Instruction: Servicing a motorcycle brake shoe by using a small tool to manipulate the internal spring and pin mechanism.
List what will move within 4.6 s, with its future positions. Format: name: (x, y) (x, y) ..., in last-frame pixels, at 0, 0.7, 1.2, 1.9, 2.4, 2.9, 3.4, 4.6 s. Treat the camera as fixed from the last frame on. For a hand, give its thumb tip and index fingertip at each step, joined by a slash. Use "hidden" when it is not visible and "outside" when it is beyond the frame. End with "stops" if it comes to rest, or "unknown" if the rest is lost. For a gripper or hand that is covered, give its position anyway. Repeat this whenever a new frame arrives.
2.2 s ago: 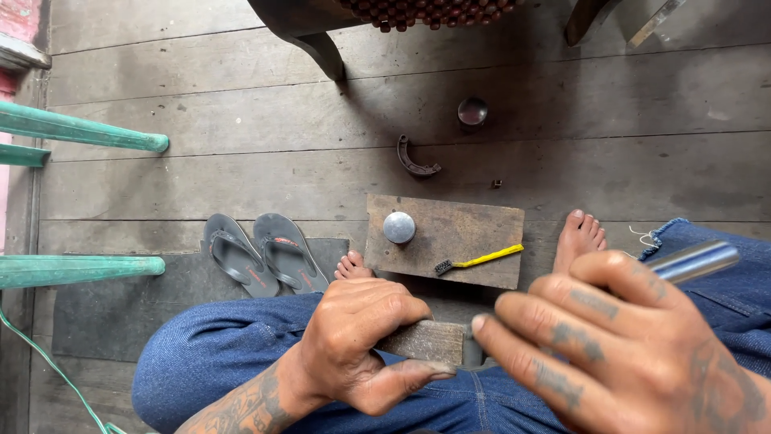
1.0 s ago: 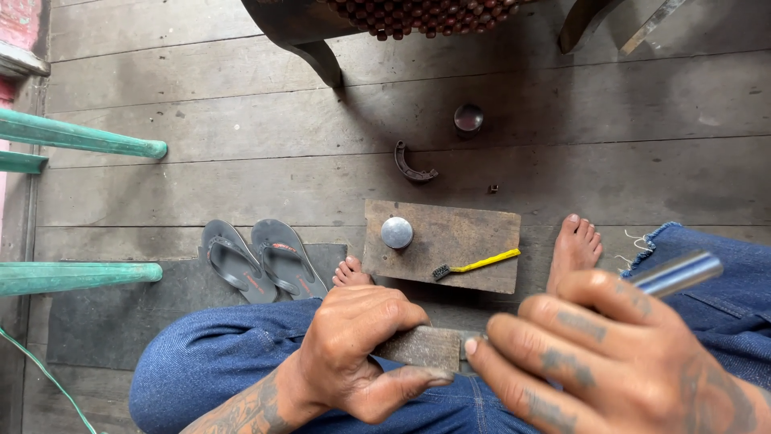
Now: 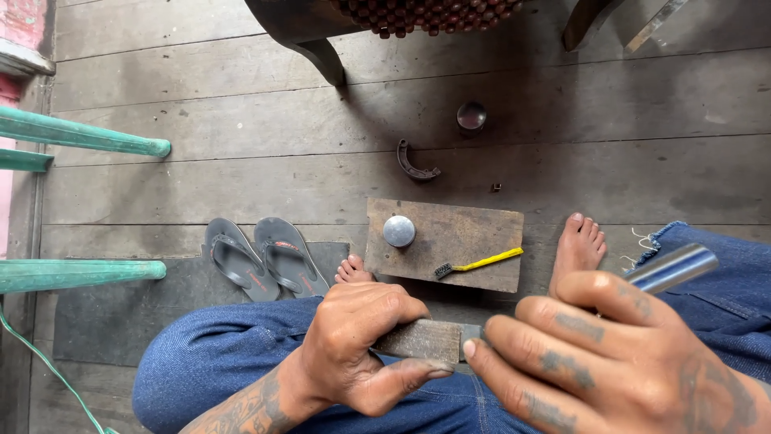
silver curved brake shoe: (424, 341) (420, 354) (431, 352) (438, 278) (423, 286) (403, 344) (409, 318) (409, 320)
thin tool with shiny metal handle: (636, 280) (608, 246) (592, 226) (490, 229) (486, 257) (480, 259) (477, 268) (511, 277)
left hand: (442, 368)/(422, 331) (434, 377)/(418, 339) (450, 377)/(428, 334) (447, 302)/(431, 267) (421, 308)/(441, 275) (405, 273)/(439, 269) (398, 264)/(424, 255) (321, 246)/(406, 219)
right hand: (498, 356)/(470, 351) (571, 299)/(570, 306) (609, 244)/(605, 215) (499, 234)/(491, 239) (502, 268)/(484, 262) (517, 286)/(484, 249) (496, 275)/(478, 279) (494, 279)/(462, 268)

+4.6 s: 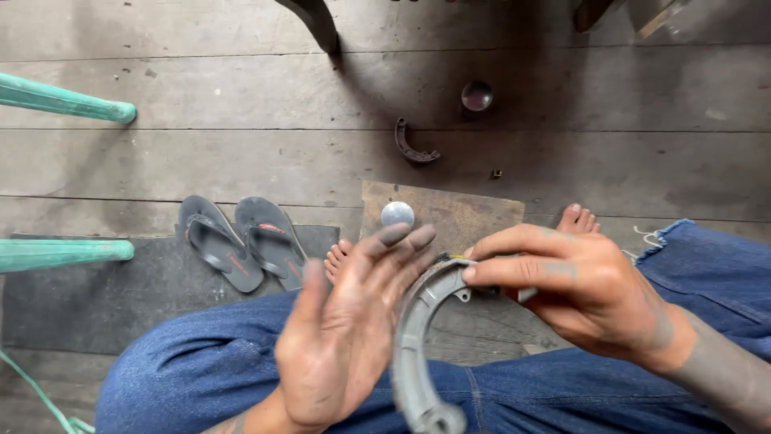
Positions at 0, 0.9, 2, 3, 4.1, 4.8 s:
silver curved brake shoe: (410, 338) (438, 367) (438, 375) (442, 360) (431, 364) (437, 367)
thin tool with shiny metal handle: (526, 294) (507, 278) (606, 273) (609, 273) (611, 267) (590, 271)
left hand: (311, 262)/(410, 226) (435, 329)/(448, 295) (445, 343)/(461, 302) (460, 373)/(465, 313) (426, 310)/(454, 307) (430, 303)/(464, 290)
right hand: (505, 293)/(472, 282) (540, 304)/(528, 261) (560, 326)/(518, 283) (557, 336)/(520, 296) (547, 305)/(514, 267) (527, 305)/(503, 276)

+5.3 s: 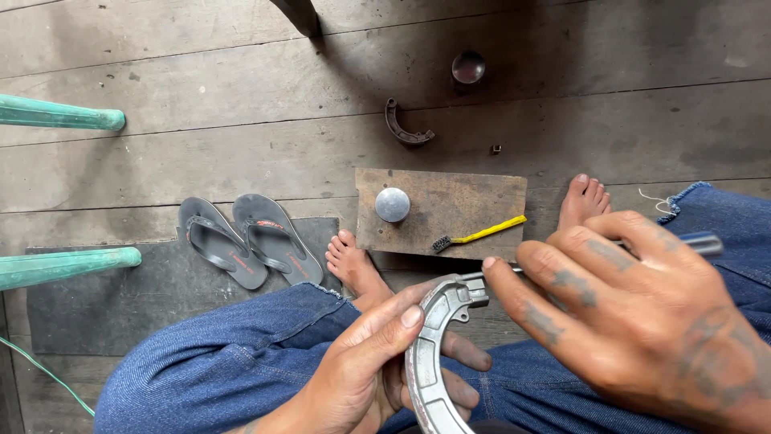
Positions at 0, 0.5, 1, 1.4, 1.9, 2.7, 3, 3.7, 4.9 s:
thin tool with shiny metal handle: (602, 258) (605, 271) (595, 267) (596, 265) (599, 266) (600, 269) (606, 274) (608, 273) (608, 280)
right hand: (535, 305)/(493, 261) (530, 302)/(505, 276) (523, 302)/(496, 270) (528, 304)/(503, 272) (531, 309)/(502, 272) (533, 314)/(501, 273) (539, 306)/(507, 272) (533, 296)/(508, 271) (528, 308)/(498, 276)

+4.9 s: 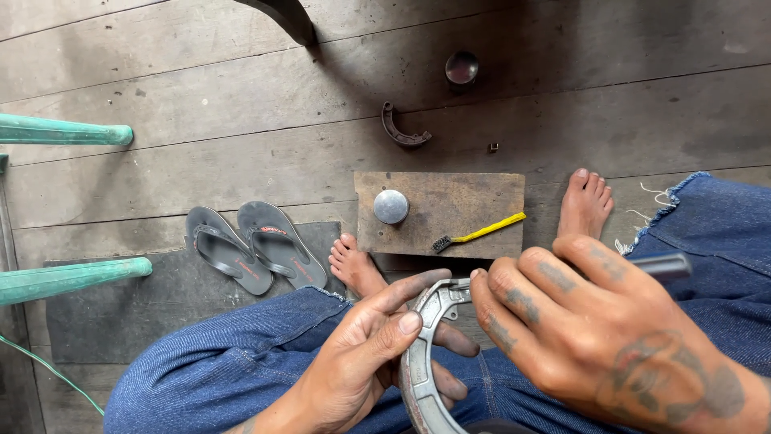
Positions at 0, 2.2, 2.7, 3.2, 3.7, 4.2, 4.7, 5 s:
silver curved brake shoe: (417, 371) (418, 364) (416, 359) (438, 370) (444, 374) (433, 370) stops
thin tool with shiny metal handle: (590, 274) hidden hidden (597, 279) (602, 302) (582, 266) (609, 265) (607, 249)
left hand: (409, 315)/(444, 278) (406, 299)/(459, 276) (405, 304)/(444, 265) (417, 304)/(446, 267) (422, 305)/(457, 280) (413, 297)/(453, 277) (414, 301)/(459, 282) (416, 302)/(465, 284)

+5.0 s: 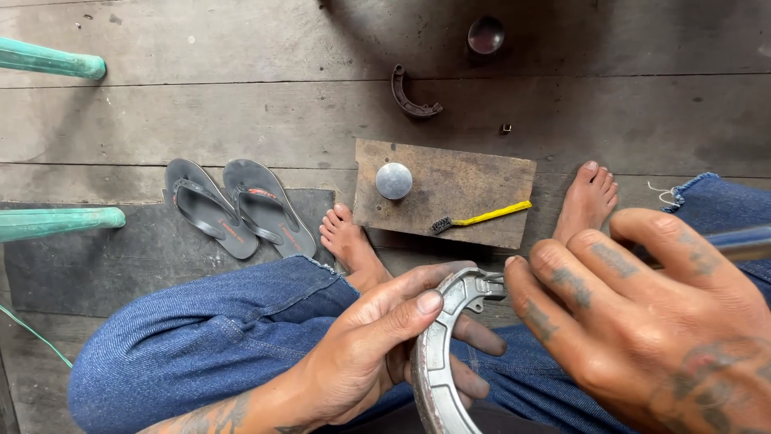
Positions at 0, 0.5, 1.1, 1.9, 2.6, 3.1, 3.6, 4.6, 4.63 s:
silver curved brake shoe: (432, 364) (432, 366) (404, 303) (480, 346) (459, 374) (449, 380) (444, 386) stops
thin tool with shiny metal handle: (644, 257) (626, 248) (523, 279) (569, 192) (504, 214) (641, 273) (641, 289) (629, 298) (628, 295)
left hand: (427, 293)/(474, 277) (424, 308)/(462, 247) (371, 275)/(401, 208) (354, 273)/(458, 277) (452, 312)/(492, 277) (454, 309)/(491, 302) (463, 314)/(483, 298) (459, 311)/(480, 293) (459, 311)/(480, 291)
right hand: (547, 287)/(522, 251) (556, 309)/(517, 279) (562, 299)/(550, 266) (551, 228)/(511, 248) (531, 236)/(503, 235) (573, 322)/(532, 273) (549, 301)/(542, 283) (546, 312)/(528, 284) (545, 313)/(529, 285)

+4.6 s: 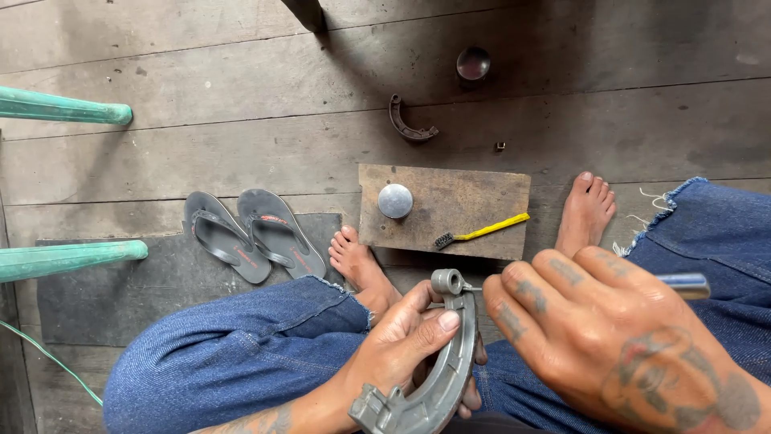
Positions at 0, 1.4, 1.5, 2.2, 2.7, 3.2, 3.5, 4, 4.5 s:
silver curved brake shoe: (441, 388) (437, 382) (434, 382) (420, 374) (423, 374) (406, 360) (427, 355) (428, 347) (434, 355)
thin tool with shiny metal handle: (596, 288) (588, 285) (585, 276) (593, 280) (600, 279) (610, 277) (611, 274) (598, 254) (581, 272)
left hand: (446, 313)/(469, 295) (444, 302)/(472, 317) (439, 299)/(469, 320) (442, 290)/(459, 330) (444, 289)/(464, 325) (433, 281)/(461, 319) (445, 284)/(461, 321) (444, 276)/(463, 310) (444, 287)/(476, 280)
right hand: (523, 310)/(507, 284) (512, 316)/(501, 294) (512, 317)/(494, 289) (517, 325)/(505, 309) (523, 313)/(515, 307) (516, 307)/(492, 287) (525, 320)/(499, 291) (540, 298)/(488, 275) (521, 293)/(501, 284)

